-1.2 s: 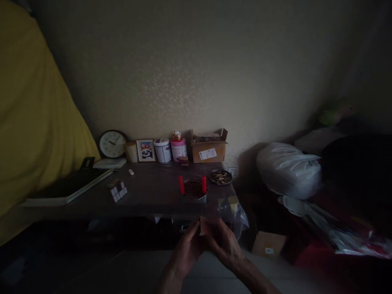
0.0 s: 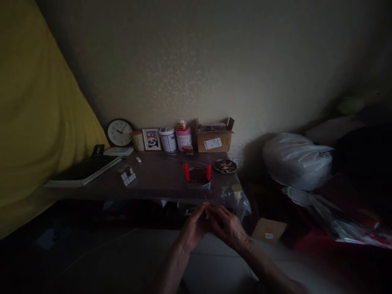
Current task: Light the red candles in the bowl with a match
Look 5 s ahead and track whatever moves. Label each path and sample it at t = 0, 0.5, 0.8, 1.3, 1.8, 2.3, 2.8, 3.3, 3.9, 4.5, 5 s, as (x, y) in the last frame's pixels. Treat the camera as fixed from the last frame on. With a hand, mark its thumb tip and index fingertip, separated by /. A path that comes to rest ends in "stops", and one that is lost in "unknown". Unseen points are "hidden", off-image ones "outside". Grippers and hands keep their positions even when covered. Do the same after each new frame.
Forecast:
small brown matchbox: (207, 212) (208, 211) (210, 212) (209, 216) (210, 223) (212, 224) (211, 225) (212, 226) (208, 221) (209, 224) (209, 225)
left hand: (203, 206)/(210, 204) (205, 207)/(212, 205) (208, 208)/(215, 205) (205, 208)/(211, 208) (210, 212)/(215, 212) (212, 214)/(216, 216) (211, 214)/(216, 217) (213, 217)/(218, 212) (207, 211)/(211, 207) (211, 212)/(214, 209) (212, 213)/(214, 212)
right hand: (213, 219)/(207, 208) (215, 219)/(210, 211) (216, 218)/(213, 213) (218, 209)/(214, 208) (217, 212)/(214, 216) (217, 214)/(217, 219) (218, 214)/(218, 218) (221, 215)/(219, 217) (220, 212)/(219, 214) (221, 215)/(214, 216) (220, 217)/(214, 217)

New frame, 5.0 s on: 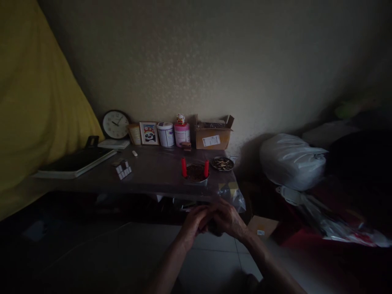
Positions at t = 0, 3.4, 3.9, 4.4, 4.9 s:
small brown matchbox: (205, 220) (194, 202) (218, 182) (220, 180) (222, 178)
left hand: (208, 209)/(210, 208) (194, 196)/(187, 197) (217, 180)/(215, 178) (219, 179)/(216, 177) (221, 177)/(219, 177)

